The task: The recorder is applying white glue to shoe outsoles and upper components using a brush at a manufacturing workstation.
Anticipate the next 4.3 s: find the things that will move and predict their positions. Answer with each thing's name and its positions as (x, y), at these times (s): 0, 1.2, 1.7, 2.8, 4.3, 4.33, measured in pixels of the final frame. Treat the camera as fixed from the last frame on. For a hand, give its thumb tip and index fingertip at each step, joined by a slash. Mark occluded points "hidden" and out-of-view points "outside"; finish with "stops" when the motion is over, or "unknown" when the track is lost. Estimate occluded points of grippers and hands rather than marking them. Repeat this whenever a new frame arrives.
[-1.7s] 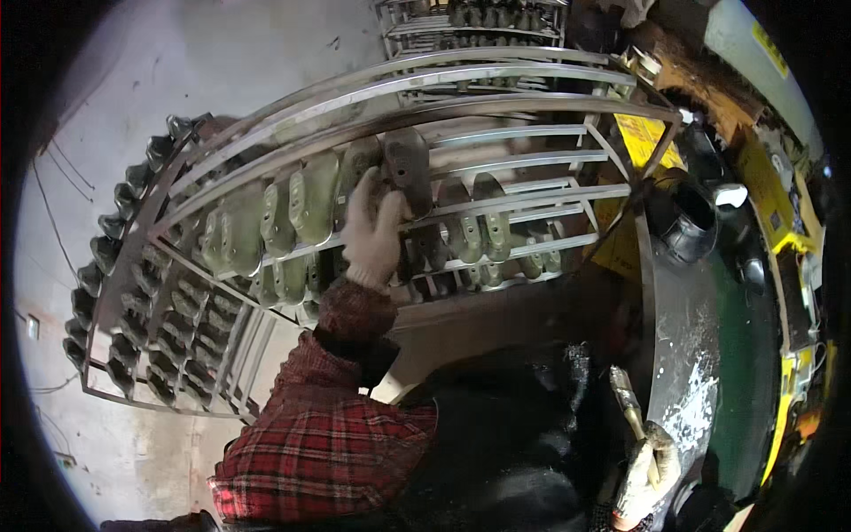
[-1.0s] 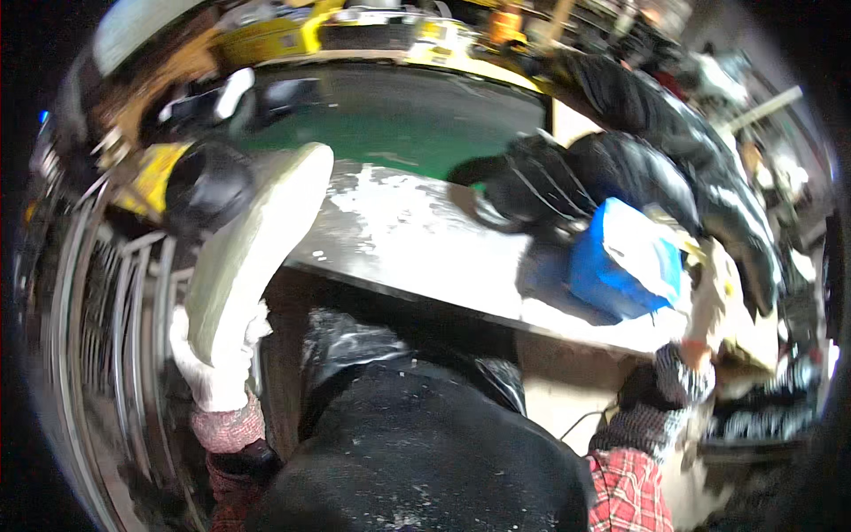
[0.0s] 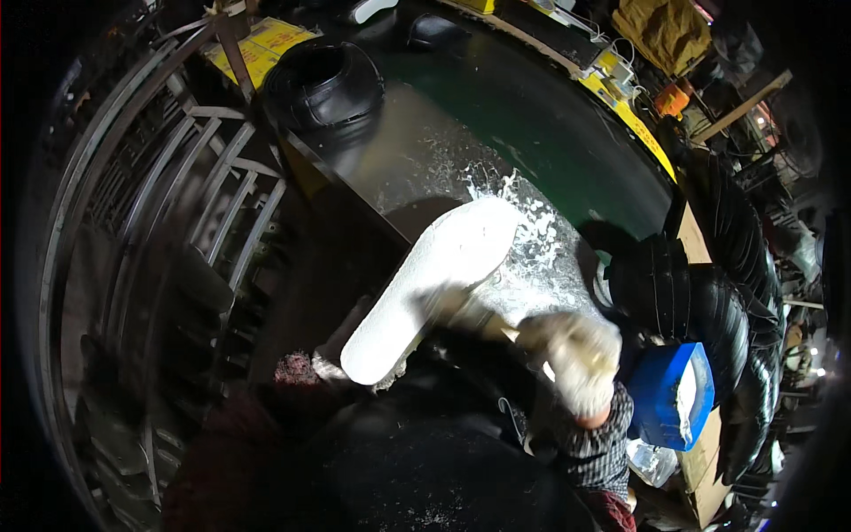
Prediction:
wooden-handled glue brush: (489, 323) (582, 241) (546, 236) hidden (703, 421) (707, 413)
green shoe last with white sole: (428, 286) (431, 288) (442, 271) (439, 25) stops
black leather shoe upper: (323, 84) (323, 84) (323, 84) (334, 77) (463, 186) (454, 189)
left hand: (365, 294)/(414, 318) (372, 290)/(409, 317) (365, 269)/(409, 288) (334, 98)/(322, 84) (456, 232)/(463, 226) (443, 244)/(447, 241)
right hand: (570, 300)/(560, 293) (601, 271)/(595, 259) (552, 276)/(544, 247) (616, 362)/(632, 340) (716, 427)/(712, 424) (720, 432)/(714, 427)

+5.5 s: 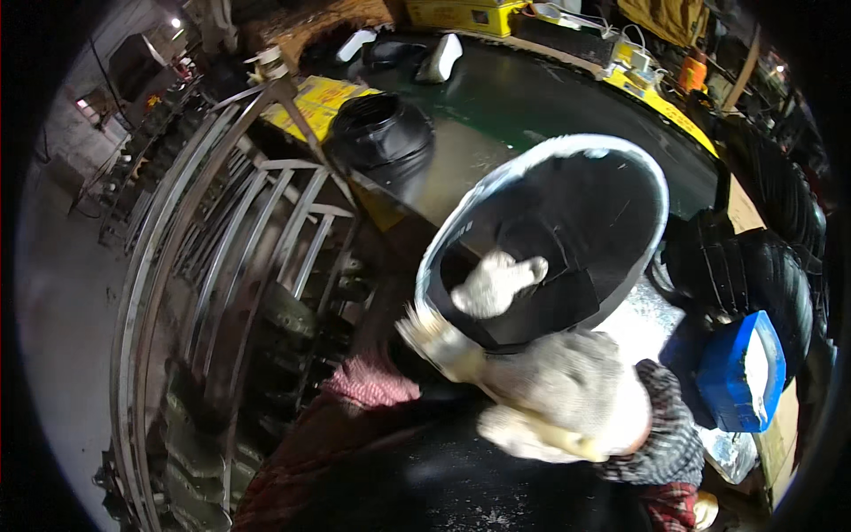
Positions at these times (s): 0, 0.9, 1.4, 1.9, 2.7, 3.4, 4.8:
wooden-handled glue brush: (472, 366) (665, 303) (648, 318) (551, 314) (785, 377) (566, 236) (575, 297)
black leather shoe upper: (545, 239) (502, 266) (409, 59) stops
green shoe last with white sole: hidden hidden hidden (178, 415) (493, 262) (491, 300) (500, 299)
left hand: (524, 267)/(530, 273) (492, 289)/(500, 257) (512, 144)/(510, 125) (212, 367)/(197, 355) (379, 270)/(446, 264) (437, 302)/(484, 320) (447, 302)/(485, 320)
right hand: (483, 417)/(492, 370) (678, 320)/(671, 305) (675, 344)/(673, 331) (597, 322)/(586, 308) (793, 387)/(796, 380) (578, 261)/(579, 247) (601, 310)/(601, 293)

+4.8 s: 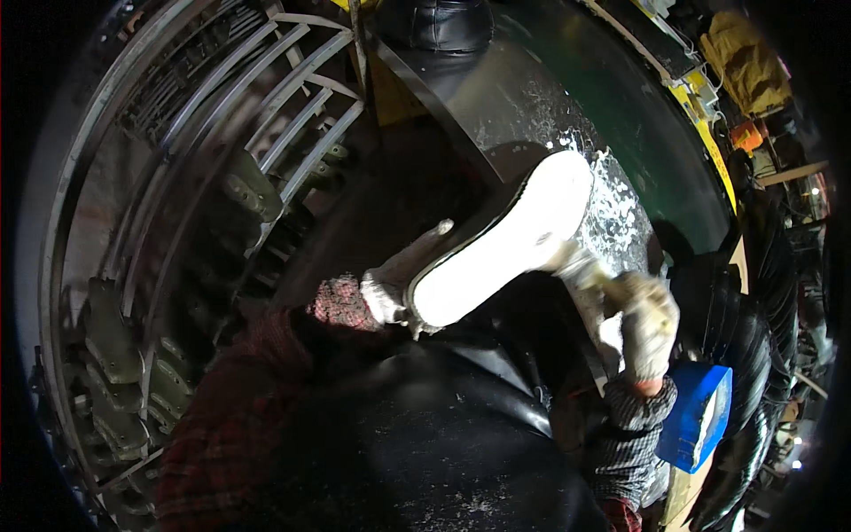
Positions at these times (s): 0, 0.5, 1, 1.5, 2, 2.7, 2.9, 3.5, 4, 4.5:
wooden-handled glue brush: (592, 275) (635, 199) (626, 251) (621, 212) (631, 212) (715, 386) (726, 338) (691, 221) (563, 369) (740, 331)
green shoe last with white sole: (503, 242) (491, 237) (551, 83) (581, 15) stops
black leather shoe upper: (436, 23) (436, 23) (436, 23) (441, 14) (556, 106) (574, 147) (563, 227) (556, 226) (599, 202) (582, 206)
left hand: (445, 223)/(480, 258) (433, 226)/(465, 244) (514, 91)/(525, 101) (433, 23)/outside (534, 165)/(549, 130) (549, 191)/(558, 190) (538, 247)/(550, 227) (557, 243)/(573, 217) (570, 201)/(564, 211) (542, 242)/(559, 217)
right hand: (613, 301)/(619, 284) (649, 243)/(653, 222) (633, 306)/(648, 276) (629, 238)/(633, 223) (654, 224)/(652, 218) (718, 424)/(726, 406) (715, 365)/(728, 350) (698, 263)/(705, 242) (607, 403)/(616, 368) (736, 361)/(736, 342)

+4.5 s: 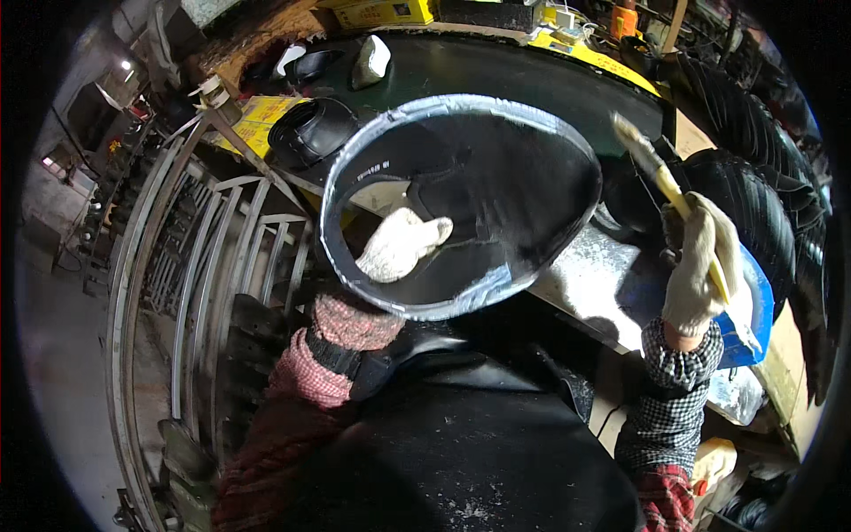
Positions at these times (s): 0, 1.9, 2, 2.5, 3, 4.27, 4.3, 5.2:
wooden-handled glue brush: (669, 189) (576, 170) (594, 217) (590, 259) (485, 249) (535, 302) (533, 304) (768, 308)
black leather shoe upper: (460, 206) (465, 237) (423, 217) (365, 67) stops
green shoe last with white sole: hidden hidden hidden hidden (179, 489) (186, 318) (180, 320) (438, 254)
left hand: (428, 255)/(435, 228) (433, 252)/(441, 214) (417, 244)/(424, 210) (359, 133)/(370, 125) (169, 457)/(162, 467) (165, 303)/(175, 289) (163, 306)/(172, 291) (407, 256)/(471, 256)
right hand: (688, 219)/(677, 202) (621, 175)/(606, 174) (639, 221)/(627, 221) (626, 251)/(621, 257) (523, 252)/(523, 245) (546, 325)/(546, 309) (544, 325)/(543, 306) (770, 295)/(766, 305)

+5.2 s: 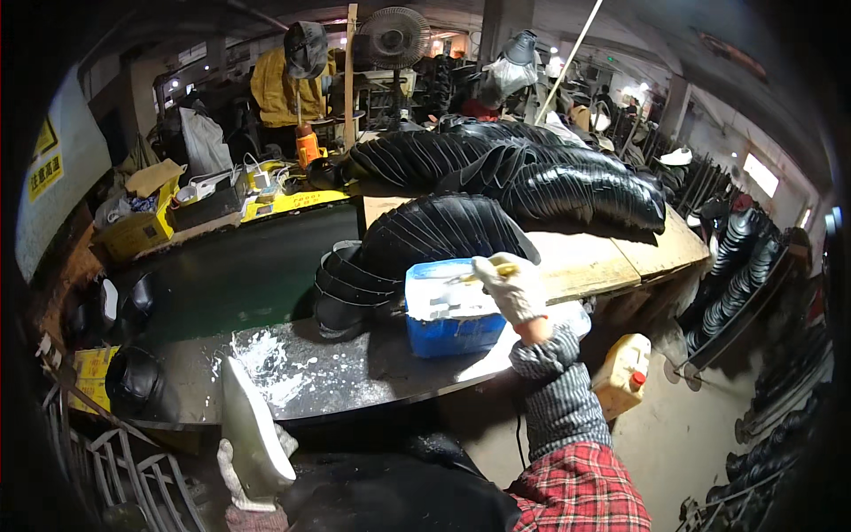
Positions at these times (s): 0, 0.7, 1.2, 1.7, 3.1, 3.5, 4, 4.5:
wooden-handled glue brush: (485, 274) (234, 359) (232, 425) (305, 425) (212, 376) (325, 387) (486, 272) (496, 307)
green shoe last with white sole: (253, 428) (267, 436) (274, 434) (258, 430) (178, 342) (142, 285) stops
black leather shoe upper: (134, 380) (134, 380) (134, 380) (134, 380) (134, 380) (134, 390) (89, 350) (226, 383)
left hand: (219, 438)/(255, 417) (247, 467)/(274, 452) (245, 462)/(266, 445) (222, 452)/(242, 445) (172, 383)/(177, 374) (112, 381)/(105, 373) (95, 383)/(102, 374) (227, 402)/(224, 382)
right hand: (476, 267)/(485, 273) (247, 355)/(248, 355) (233, 414)/(238, 410) (316, 411)/(309, 410) (235, 382)/(221, 370) (335, 399)/(327, 384) (479, 274)/(484, 272) (500, 313)/(508, 301)

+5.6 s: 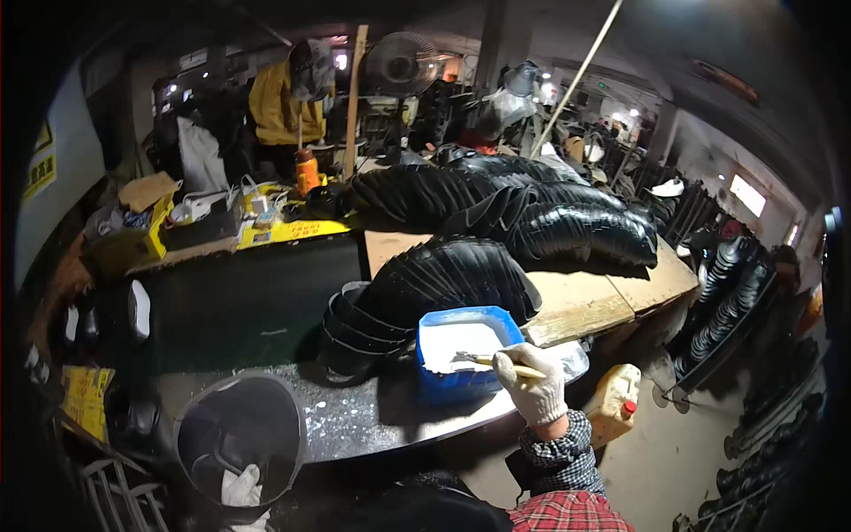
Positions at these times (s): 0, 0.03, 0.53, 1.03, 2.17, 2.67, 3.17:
wooden-handled glue brush: (495, 363) (491, 363) (305, 348) (293, 371) (330, 406) (328, 416) (307, 447)
black leather shoe upper: (239, 442) (240, 444) (255, 447) (234, 443) (224, 409) (164, 314) (164, 314)
left hand: (240, 464)/(246, 453) (242, 465)/(245, 450) (264, 467)/(261, 450) (245, 457)/(231, 432) (232, 435)/(228, 421) (159, 444)/(153, 435) unknown
right hand: (497, 357)/(500, 356) (495, 359)/(497, 358) (326, 356)/(319, 340) (310, 364)/(305, 359) (351, 401)/(344, 393) (343, 411)/(342, 406) (300, 454)/(298, 442)

